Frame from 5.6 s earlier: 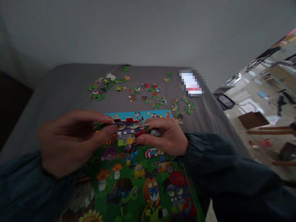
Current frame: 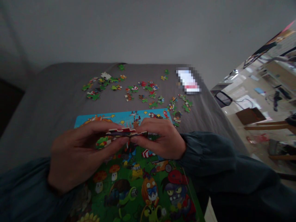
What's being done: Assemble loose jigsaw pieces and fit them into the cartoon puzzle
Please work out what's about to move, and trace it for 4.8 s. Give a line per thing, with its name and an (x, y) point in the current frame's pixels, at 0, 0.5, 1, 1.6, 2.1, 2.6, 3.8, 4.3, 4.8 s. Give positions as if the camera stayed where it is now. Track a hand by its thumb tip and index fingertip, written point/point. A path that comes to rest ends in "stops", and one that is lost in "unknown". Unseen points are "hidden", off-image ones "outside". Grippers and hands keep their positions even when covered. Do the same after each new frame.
left hand: (122, 136)/(122, 130) (122, 139)/(120, 127) (122, 135)/(118, 121) (121, 137)/(117, 121) (119, 136)/(117, 120) (118, 135)/(115, 122) (123, 131)/(124, 133) (124, 135)/(125, 135) (123, 139)/(124, 130)
right hand: (131, 141)/(129, 140) (130, 146)/(129, 134) (133, 137)/(128, 134) (133, 137)/(129, 135) (132, 137)/(128, 136) (131, 137)/(129, 136) stops

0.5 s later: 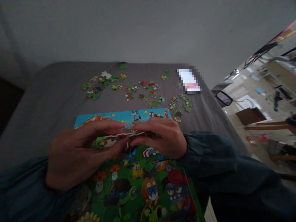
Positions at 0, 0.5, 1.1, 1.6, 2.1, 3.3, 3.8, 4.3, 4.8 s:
joined section of jigsaw pieces: (126, 135) (124, 133) (122, 132) (122, 133) (122, 133) (122, 131) (121, 132) (121, 132) (126, 123)
left hand: (122, 139)/(121, 127) (122, 135)/(119, 121) (121, 137)/(118, 120) (120, 135)/(117, 120) (118, 134)/(116, 121) (123, 131)/(125, 133) (124, 134)/(125, 134) (123, 138)/(125, 130) (111, 145)/(117, 136)
right hand: (130, 146)/(130, 133) (133, 137)/(128, 133) (133, 137)/(129, 135) (132, 137)/(129, 135) (131, 137)/(129, 135) (132, 138)/(132, 136) (131, 138)/(131, 136) (132, 137)/(131, 135) (137, 130)/(137, 127)

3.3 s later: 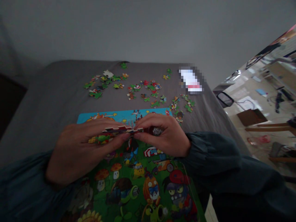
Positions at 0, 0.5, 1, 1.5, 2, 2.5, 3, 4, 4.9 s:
joined section of jigsaw pieces: (124, 130) (124, 131) (123, 131) (128, 122) (129, 117) (129, 114) (129, 116) (125, 118) (123, 122)
green jigsaw piece with pale back: hidden hidden hidden (116, 141) (110, 116) (109, 113) (103, 113) (101, 112) (104, 115)
left hand: (126, 130)/(127, 132) (127, 133)/(127, 133) (126, 137)/(127, 128) (112, 144)/(118, 135) (110, 119)/(112, 119) (117, 120)/(109, 110) (113, 119)/(113, 118) (114, 121)/(114, 125) (117, 122)/(120, 125)
right hand: (134, 137)/(134, 135) (134, 137)/(133, 135) (135, 136)/(134, 134) (139, 129)/(139, 126) (141, 126)/(142, 124) (140, 125)/(141, 124) (140, 126)/(141, 125) (137, 130)/(141, 130) (136, 131)/(140, 131)

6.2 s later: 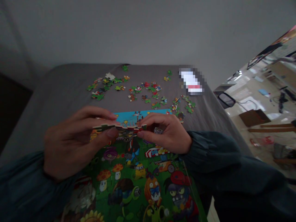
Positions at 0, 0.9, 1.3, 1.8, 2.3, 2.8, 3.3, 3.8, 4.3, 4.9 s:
left hand: (116, 129)/(119, 128) (115, 126)/(118, 129) (114, 128)/(116, 129) (114, 131)/(114, 129) (115, 130)/(115, 127) (115, 131)/(116, 130) (113, 131)/(116, 128) (113, 129)/(111, 125) (113, 130)/(110, 125) (113, 131)/(110, 129)

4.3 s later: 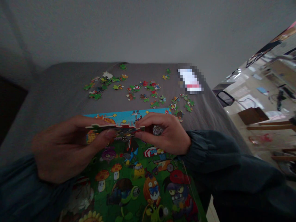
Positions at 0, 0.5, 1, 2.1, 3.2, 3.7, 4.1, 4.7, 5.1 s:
green jigsaw piece with pale back: (94, 128) (93, 130) (92, 136) (94, 131) (91, 132) (92, 132) (91, 138) (92, 135) (93, 133)

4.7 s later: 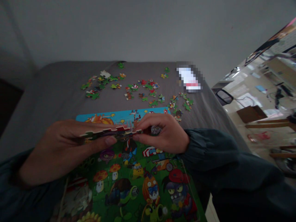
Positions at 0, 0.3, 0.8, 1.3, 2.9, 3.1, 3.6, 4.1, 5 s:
joined section of jigsaw pieces: (114, 132) (115, 132) (114, 133) (114, 133) (114, 127) (115, 125) (116, 115) (118, 118) (120, 116)
green jigsaw piece with pale back: (88, 135) (89, 134) (87, 137) (86, 137) (88, 126) (88, 122) (89, 110) (94, 113) (98, 111)
left hand: (117, 137)/(121, 130) (115, 138)/(119, 132) (116, 137)/(120, 131) (116, 137)/(119, 129) (77, 105)/(99, 114) (111, 123)/(108, 122) (143, 188)/(163, 168) (141, 172)/(153, 169) (136, 170)/(149, 181)
right hand: (132, 139)/(135, 138) (132, 139)/(136, 137) (132, 139)/(135, 138) (132, 139)/(136, 137) (135, 135)/(138, 133) (137, 132)/(139, 131) (141, 125)/(143, 125) stops

